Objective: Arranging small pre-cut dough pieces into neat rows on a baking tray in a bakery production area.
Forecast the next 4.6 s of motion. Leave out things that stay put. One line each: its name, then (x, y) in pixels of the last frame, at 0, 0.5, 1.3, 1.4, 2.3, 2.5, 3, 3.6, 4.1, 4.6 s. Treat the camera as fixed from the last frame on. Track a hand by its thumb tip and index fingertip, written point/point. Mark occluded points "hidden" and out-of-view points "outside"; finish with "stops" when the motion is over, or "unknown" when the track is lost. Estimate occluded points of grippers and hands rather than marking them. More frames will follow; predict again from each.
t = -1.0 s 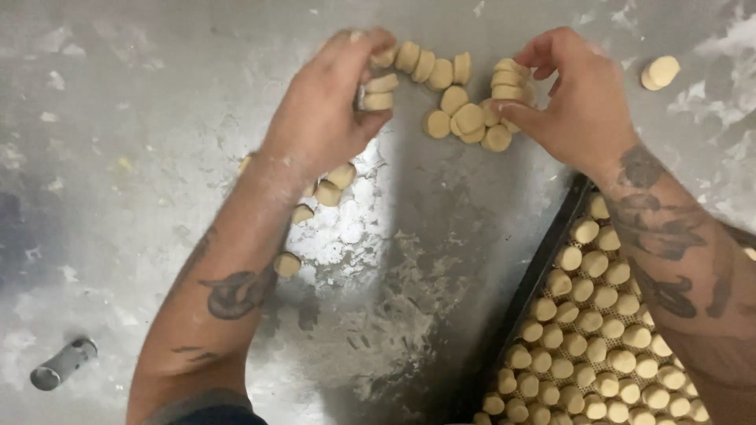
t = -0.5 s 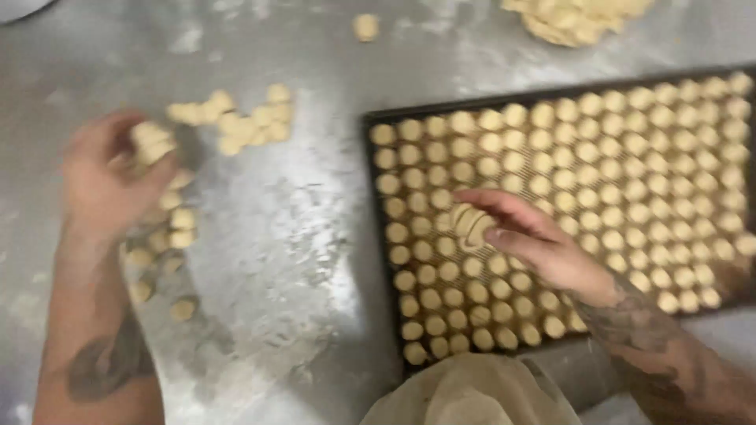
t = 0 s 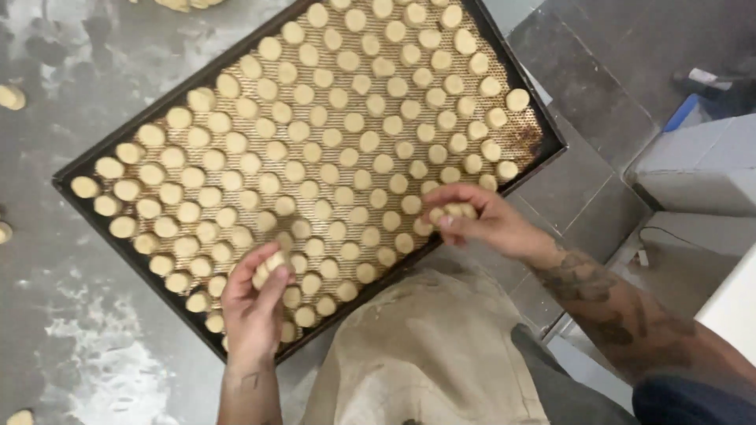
stack of round dough pieces: (270, 268) (515, 139) (532, 151) (530, 154) (487, 168) (475, 138) (485, 95) (465, 76) hidden hidden
stack of round dough pieces: (452, 214) (536, 124) (556, 139) (549, 144) (580, 122) (571, 96) (510, 75) (552, 47) (512, 48) (496, 55)
left hand: (283, 270)/(271, 246) (520, 147)/(517, 121) (532, 149)/(524, 144) (532, 155)/(523, 147) (492, 174)/(499, 156) (499, 122)/(490, 116) (491, 108)/(486, 94) (464, 71)/(470, 75) (478, 76)/(487, 56) (470, 85)/(481, 66)
right hand: (441, 223)/(424, 203) (535, 135)/(533, 118) (569, 145)/(563, 136) (554, 149)/(554, 143) (568, 125)/(561, 114) (567, 100)/(553, 94) (515, 85)/(506, 72) (548, 39)/(536, 40) (515, 63)/(513, 38) (503, 57)/(497, 56)

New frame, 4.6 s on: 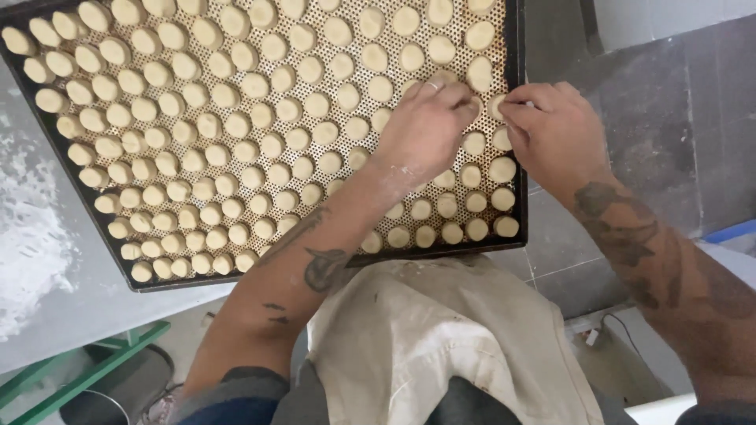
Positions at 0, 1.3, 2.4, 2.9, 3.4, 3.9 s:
black perforated baking tray: (281, 130) (281, 130) (281, 130) (290, 128) (337, 196) (356, 229)
left hand: (453, 127)/(477, 112) (474, 124)/(476, 109) (133, 241)/(41, 272) (131, 253)/(125, 257) (166, 325)/(178, 322) (188, 327)/(211, 325)
right hand: (506, 115)/(502, 110) (530, 241)/(533, 230) (552, 228)/(516, 225) (534, 200)/(516, 206) (563, 255)/(556, 257) (604, 225)/(562, 224)

